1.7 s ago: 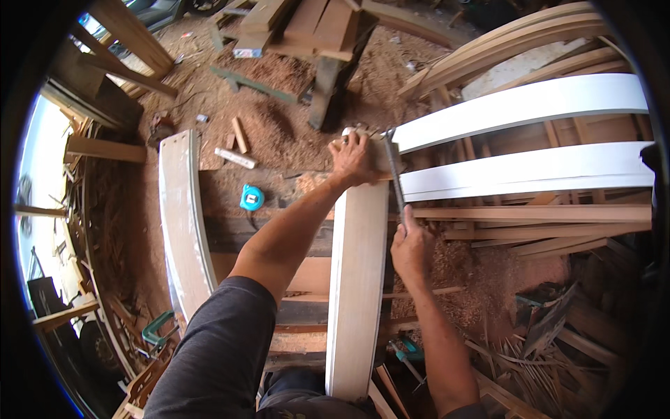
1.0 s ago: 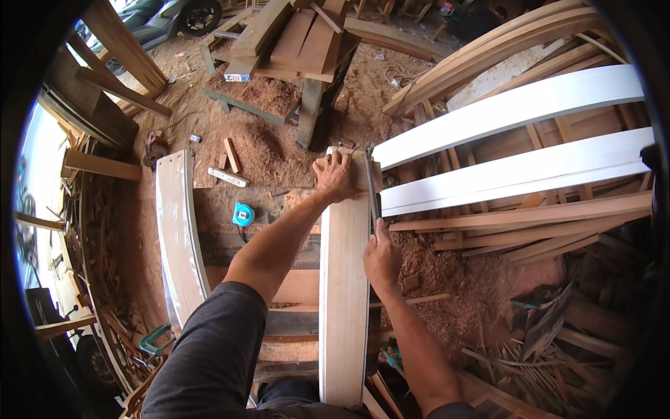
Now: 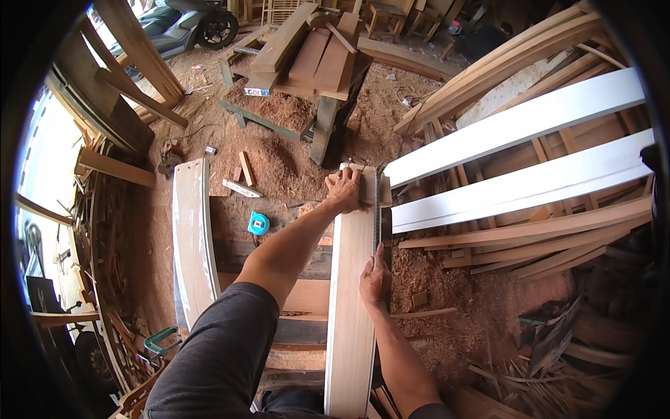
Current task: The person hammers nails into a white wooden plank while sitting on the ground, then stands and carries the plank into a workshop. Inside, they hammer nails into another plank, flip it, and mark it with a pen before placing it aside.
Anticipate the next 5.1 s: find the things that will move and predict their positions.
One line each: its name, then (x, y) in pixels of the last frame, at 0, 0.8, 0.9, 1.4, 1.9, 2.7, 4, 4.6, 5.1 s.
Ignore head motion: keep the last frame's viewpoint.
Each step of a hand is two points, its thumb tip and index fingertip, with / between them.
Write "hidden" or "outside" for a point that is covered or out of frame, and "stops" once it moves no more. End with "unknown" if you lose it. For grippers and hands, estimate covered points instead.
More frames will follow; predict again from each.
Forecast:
steel crowbar nail puller: (378, 215) (395, 207) (398, 191) (395, 165) (395, 176) (373, 204) (371, 206) stops
left hand: (366, 213)/(357, 172) (357, 214)/(346, 172) (356, 215)/(348, 173) (359, 211)/(350, 169) (361, 207)/(351, 166) (361, 207)/(349, 165) (360, 208)/(349, 170) (361, 202)/(349, 162) (364, 203)/(350, 163)
right hand: (371, 259)/(383, 243) (412, 239)/(412, 227) (419, 203)/(415, 197) (414, 161)/(415, 166) (409, 180)/(410, 183) (372, 246)/(380, 229) (365, 245)/(374, 230) (371, 246)/(379, 230) (367, 255)/(377, 236)

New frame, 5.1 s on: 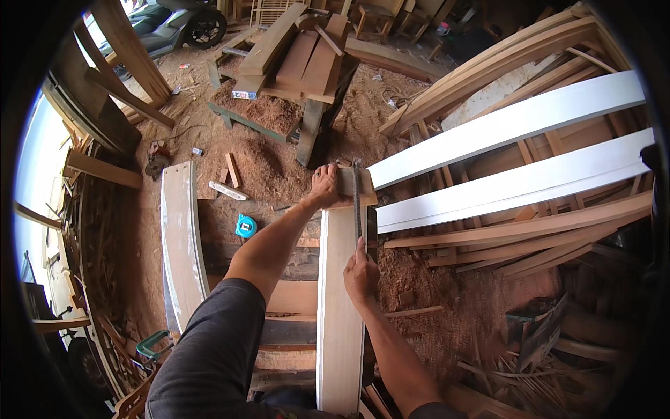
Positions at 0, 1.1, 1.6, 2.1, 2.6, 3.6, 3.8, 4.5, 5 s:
steel crowbar nail puller: (358, 212) (354, 255) (375, 222) (371, 169) (362, 168) (350, 207) (352, 207) (343, 211) (337, 222)
wooden block stacked on thin yellow plywood: (350, 183) (341, 194) (343, 188) stops
left hand: (349, 205)/(336, 165) (333, 213)/(315, 176) (337, 207)/(322, 169) (341, 205)/(324, 171) (343, 201)/(325, 169) (342, 199)/(323, 170) (345, 201)/(324, 170) (345, 160)/(340, 151) (343, 162)/(343, 161)
right hand: (353, 256)/(363, 237) (353, 297)/(361, 282) (388, 256)/(391, 242) (392, 166)/(392, 168) (375, 168)/(381, 171) (354, 245)/(361, 229) (357, 246)/(362, 229) (341, 252)/(351, 233) (337, 261)/(347, 244)

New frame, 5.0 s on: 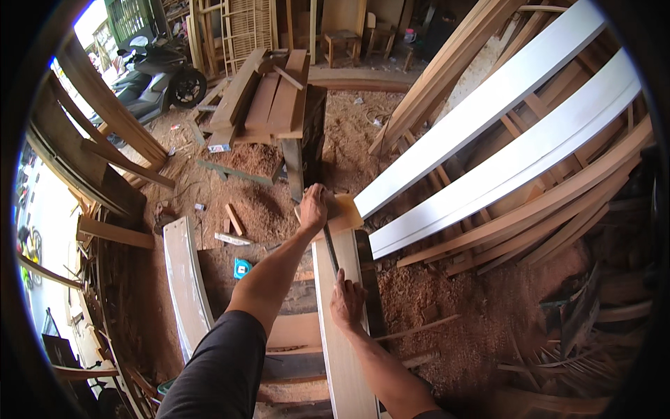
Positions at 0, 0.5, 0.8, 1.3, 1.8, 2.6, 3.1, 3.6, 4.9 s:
steel crowbar nail puller: (331, 251) (324, 304) (316, 352) (328, 376) (351, 410) (361, 394) (363, 379) stops
metal nail: hidden (297, 247) (281, 274) (255, 319) (258, 315) (262, 310) stops
left hand: (323, 191)/(323, 191) (299, 250)/(293, 244) (300, 316)/(289, 302) (309, 326)/(293, 313) (284, 360)/(276, 361) (271, 364)/(272, 361) (288, 327)/(275, 321) (361, 310)/(327, 280) (340, 311)/(324, 284)
right hand: (337, 289)/(343, 271) (350, 342)/(351, 326) (356, 381)/(354, 367) (369, 408)/(367, 394) outside outside/(387, 415) outside outside (404, 382)/(400, 387)

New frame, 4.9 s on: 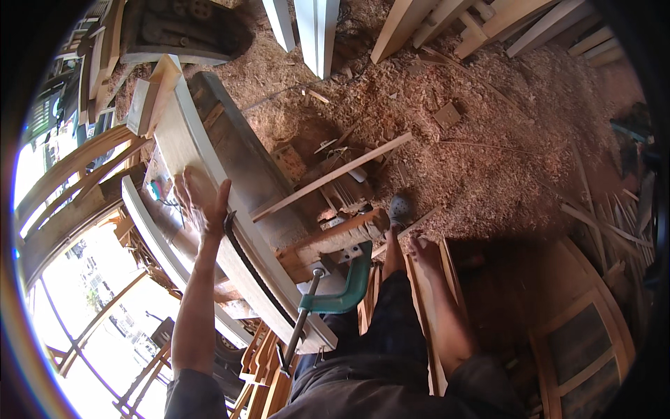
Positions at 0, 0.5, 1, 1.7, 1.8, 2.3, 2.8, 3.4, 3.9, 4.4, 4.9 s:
steel crowbar nail puller: (256, 277) (256, 277) (256, 277) (256, 277) (256, 277) (256, 277) (256, 277) (258, 267) (278, 251) (247, 358) (404, 389)
wooden block stacked on thin yellow plywood: (147, 103) (147, 103) (147, 103) (147, 103) (147, 103) (147, 103) (147, 103) (163, 85) (178, 210) (168, 237) (168, 237)
left hand: (227, 183)/(186, 168) (226, 188)/(185, 170) (230, 189)/(187, 169) (237, 184)/(190, 169) (237, 183)/(190, 169) (239, 178)/(192, 166) (243, 171)/(198, 159) (161, 88)/(165, 92) (179, 216)/(187, 211) (237, 228)/(249, 219) (231, 232)/(263, 232)
right hand: (409, 236)/(408, 243) (403, 228)/(402, 232) (493, 190)/(430, 162) outside outside outside (236, 344)/(227, 273) (259, 295)/(259, 273) (284, 272)/(280, 257) (261, 389)/(257, 379) (408, 387)/(416, 376)

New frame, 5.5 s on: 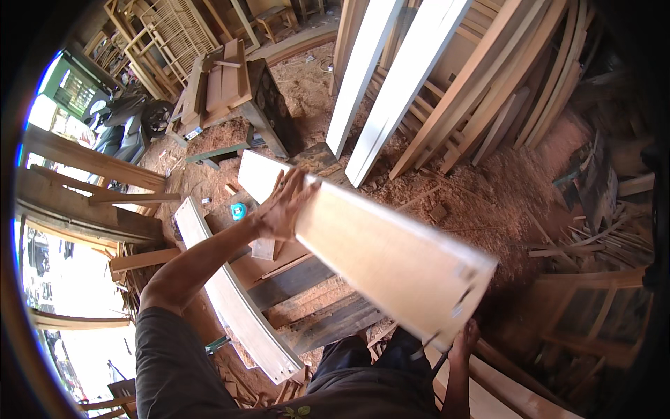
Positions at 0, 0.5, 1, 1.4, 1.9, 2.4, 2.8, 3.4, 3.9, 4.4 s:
steel crowbar nail puller: (442, 358) (458, 322) (461, 342) (474, 325) (408, 256) (348, 238) (344, 211) (326, 227) (342, 248) (342, 247)
wooden block stacked on thin yellow plywood: (266, 246) (266, 246) (266, 246) (266, 246) (265, 230) (270, 230) (267, 174) (296, 145) (296, 145) hidden
curved wooden plank with white edges: (340, 230) (317, 141) (321, 220) (326, 231) (323, 214) stops
left hand: (306, 241)/(320, 181) (344, 147)/(318, 96) (340, 190)/(324, 192) (338, 200)/(303, 205) (294, 244)/(256, 230) (283, 256)/(256, 234) (282, 206)/(258, 185) (305, 176)/(287, 144) (307, 176)/(289, 145) unknown
right hand: (461, 324)/(461, 323) (463, 314)/(463, 310) (468, 330)/(467, 326) (480, 309)/(481, 299) (428, 293)/(421, 282) (377, 281)/(377, 269) (381, 259)/(381, 246) (353, 270)/(364, 264) (360, 284)/(366, 275) (361, 285)/(367, 273)

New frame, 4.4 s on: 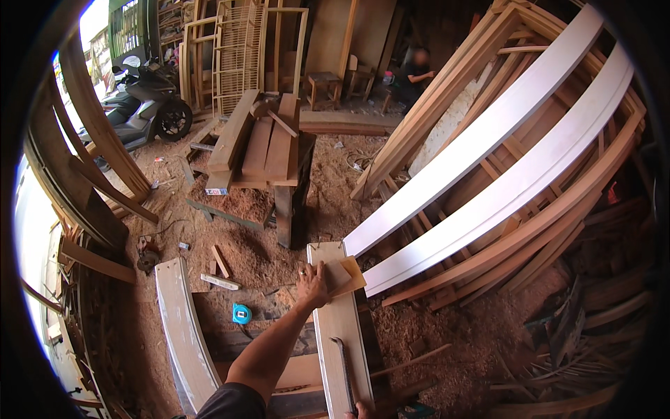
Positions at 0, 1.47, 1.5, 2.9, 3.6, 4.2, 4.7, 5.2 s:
steel crowbar nail puller: (348, 383) (356, 386) (356, 386) (487, 278) (373, 266) (357, 238) (348, 242) (350, 273)
wooden block stacked on thin yellow plywood: hidden (340, 278) (340, 277) (337, 274) (338, 264) (339, 263) stops
right hand: (347, 411)/(355, 402) (498, 290)/(506, 279) (515, 288)/(524, 276) (488, 319)/(483, 301) (408, 274)/(403, 264) (385, 224)/(384, 223) (375, 234)/(374, 235) (372, 299)/(376, 285)

